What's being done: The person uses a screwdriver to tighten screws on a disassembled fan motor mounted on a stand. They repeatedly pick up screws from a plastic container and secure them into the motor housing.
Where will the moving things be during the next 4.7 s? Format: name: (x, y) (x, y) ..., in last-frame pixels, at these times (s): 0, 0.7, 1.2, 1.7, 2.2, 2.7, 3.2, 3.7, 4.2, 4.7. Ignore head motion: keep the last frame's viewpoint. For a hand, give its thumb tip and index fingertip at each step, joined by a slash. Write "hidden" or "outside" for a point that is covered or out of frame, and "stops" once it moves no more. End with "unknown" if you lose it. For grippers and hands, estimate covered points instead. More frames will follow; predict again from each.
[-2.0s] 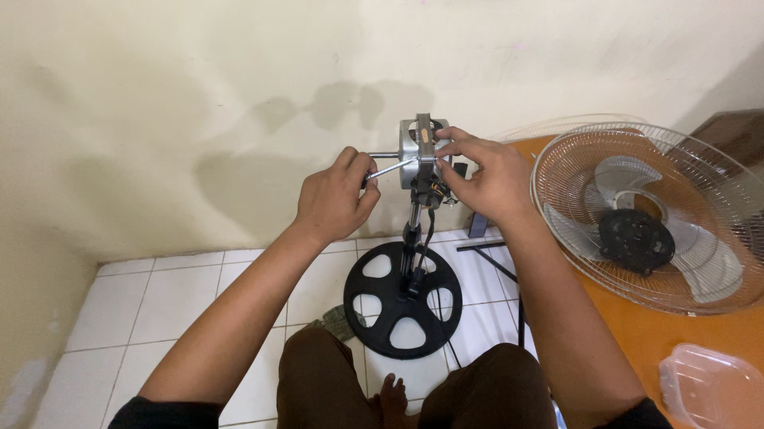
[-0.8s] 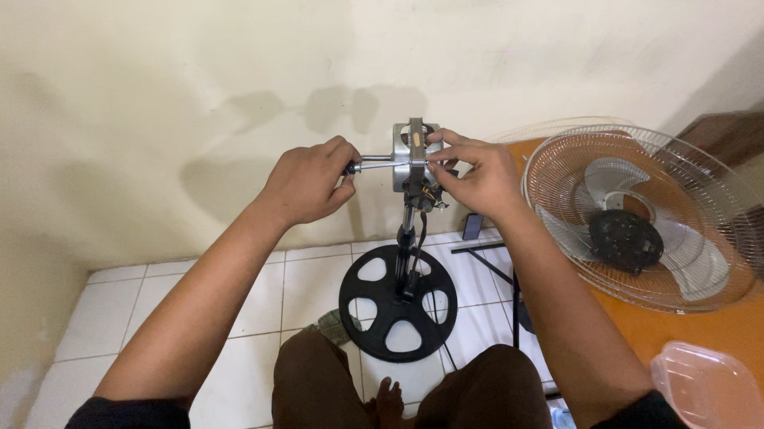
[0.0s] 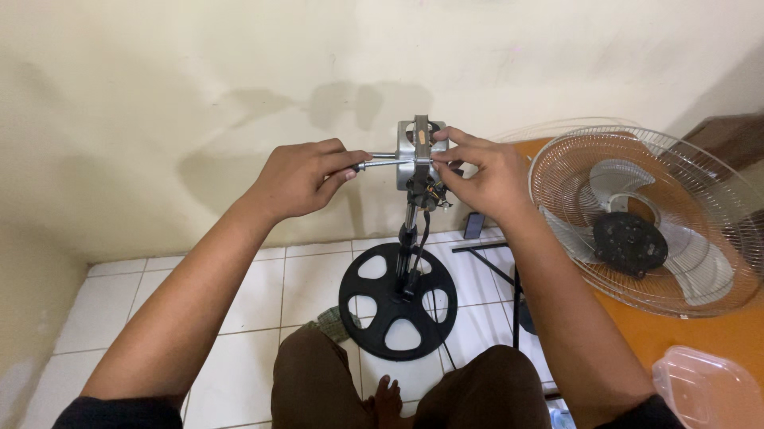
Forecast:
left hand: (351, 174)/(367, 159) (351, 174)/(366, 161) (355, 179)/(358, 161) (351, 161)/(345, 162) (341, 164)/(332, 152) (324, 139)/(320, 151) (308, 134)/(322, 150) (317, 141)/(321, 136) (305, 135)/(321, 156) (314, 142)/(321, 142)

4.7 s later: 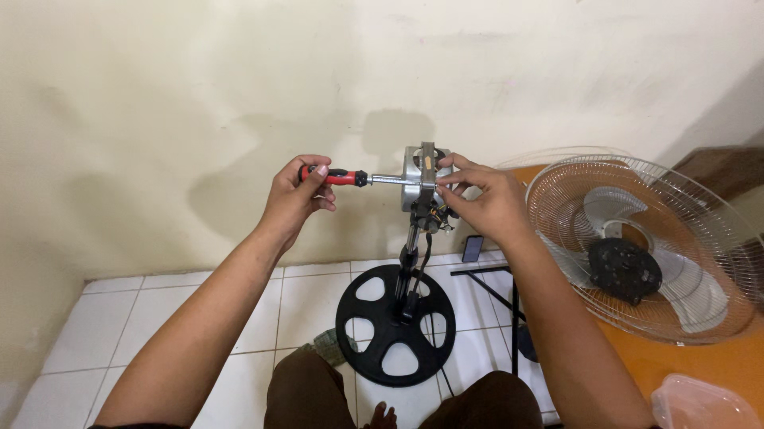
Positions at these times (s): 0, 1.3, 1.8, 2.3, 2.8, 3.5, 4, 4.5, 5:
left hand: (321, 165)/(328, 165) (319, 167)/(325, 177) (312, 164)/(328, 185) (313, 164)/(325, 184) (313, 173)/(327, 184) (317, 160)/(324, 159) (319, 163)/(324, 175) (325, 176)/(336, 171) (330, 178)/(326, 172)

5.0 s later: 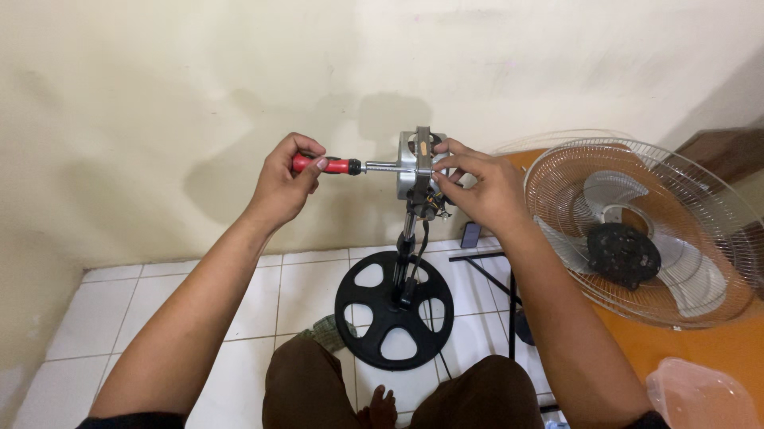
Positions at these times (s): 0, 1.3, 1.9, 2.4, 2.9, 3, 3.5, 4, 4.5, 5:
left hand: (324, 162)/(320, 156) (329, 161)/(323, 150) (333, 167)/(332, 161) (332, 158)/(330, 158) (324, 156)/(329, 170) (329, 160)/(335, 159) (324, 154)/(330, 174) (332, 161)/(326, 147) (329, 165)/(333, 156) (333, 164)/(333, 172)

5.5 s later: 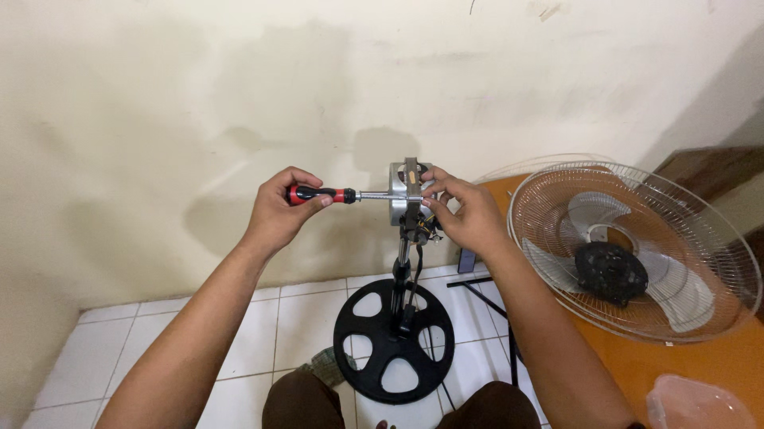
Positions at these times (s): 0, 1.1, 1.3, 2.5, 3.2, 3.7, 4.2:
red and black screwdriver: (349, 195) (354, 207) (353, 208) (352, 206) (354, 212) stops
left hand: (331, 197)/(320, 187) (327, 211)/(329, 204) (333, 212)/(335, 209) (336, 206)/(330, 202) (341, 228)/(341, 214) (335, 213)/(338, 220) (342, 225)/(343, 210)

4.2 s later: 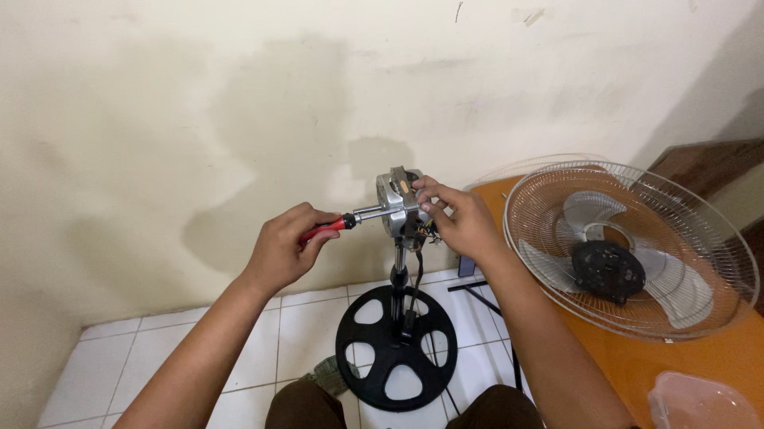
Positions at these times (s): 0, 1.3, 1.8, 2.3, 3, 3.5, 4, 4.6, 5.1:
red and black screwdriver: (349, 220) (346, 221) (346, 221) (352, 235) (307, 336) (428, 317) (578, 336) (629, 359) (629, 358)
left hand: (336, 234)/(337, 218) (339, 232)/(344, 212) (340, 230)/(345, 212) (337, 254)/(365, 231) (310, 343)/(308, 319) (424, 326)/(432, 305) (569, 343)/(588, 328) (613, 366)/(640, 356) (615, 364)/(642, 355)
right hand: (423, 209)/(418, 201) (420, 212)/(419, 204) (420, 211)/(419, 203) (419, 212)/(416, 202) (434, 228)/(430, 213) (616, 311)/(617, 301) (728, 406)/(721, 386) (655, 408)/(649, 399) (651, 408)/(653, 402)

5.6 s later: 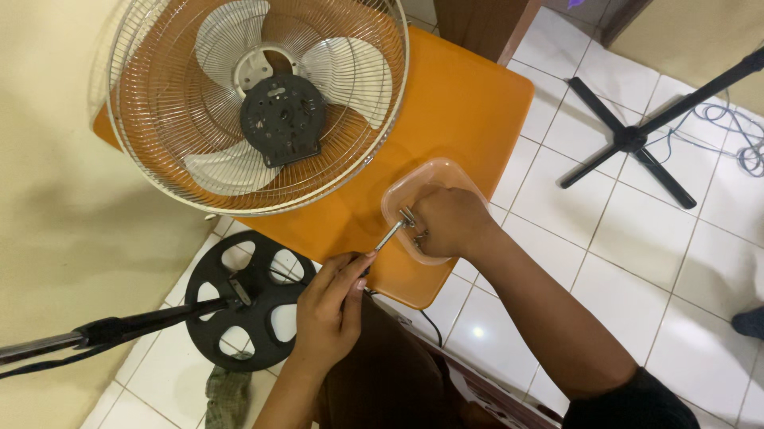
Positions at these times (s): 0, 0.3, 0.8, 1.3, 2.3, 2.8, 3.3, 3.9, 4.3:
red and black screwdriver: (366, 262) (364, 267) (357, 267) (347, 282) outside outside outside outside outside
small metal screw: hidden (426, 227) (423, 207) (403, 214) (129, 421) outside outside outside hidden
left hand: (361, 277)/(370, 252) (357, 279)/(367, 254) (355, 281)/(362, 252) (350, 300)/(350, 266) outside outside outside outside outside
right hand: (424, 242)/(426, 226) (424, 240)/(429, 228) (427, 213)/(426, 208) (414, 218)/(411, 212) (137, 426)/(136, 420) outside outside (75, 408)/(69, 402) (54, 397)/(37, 387)

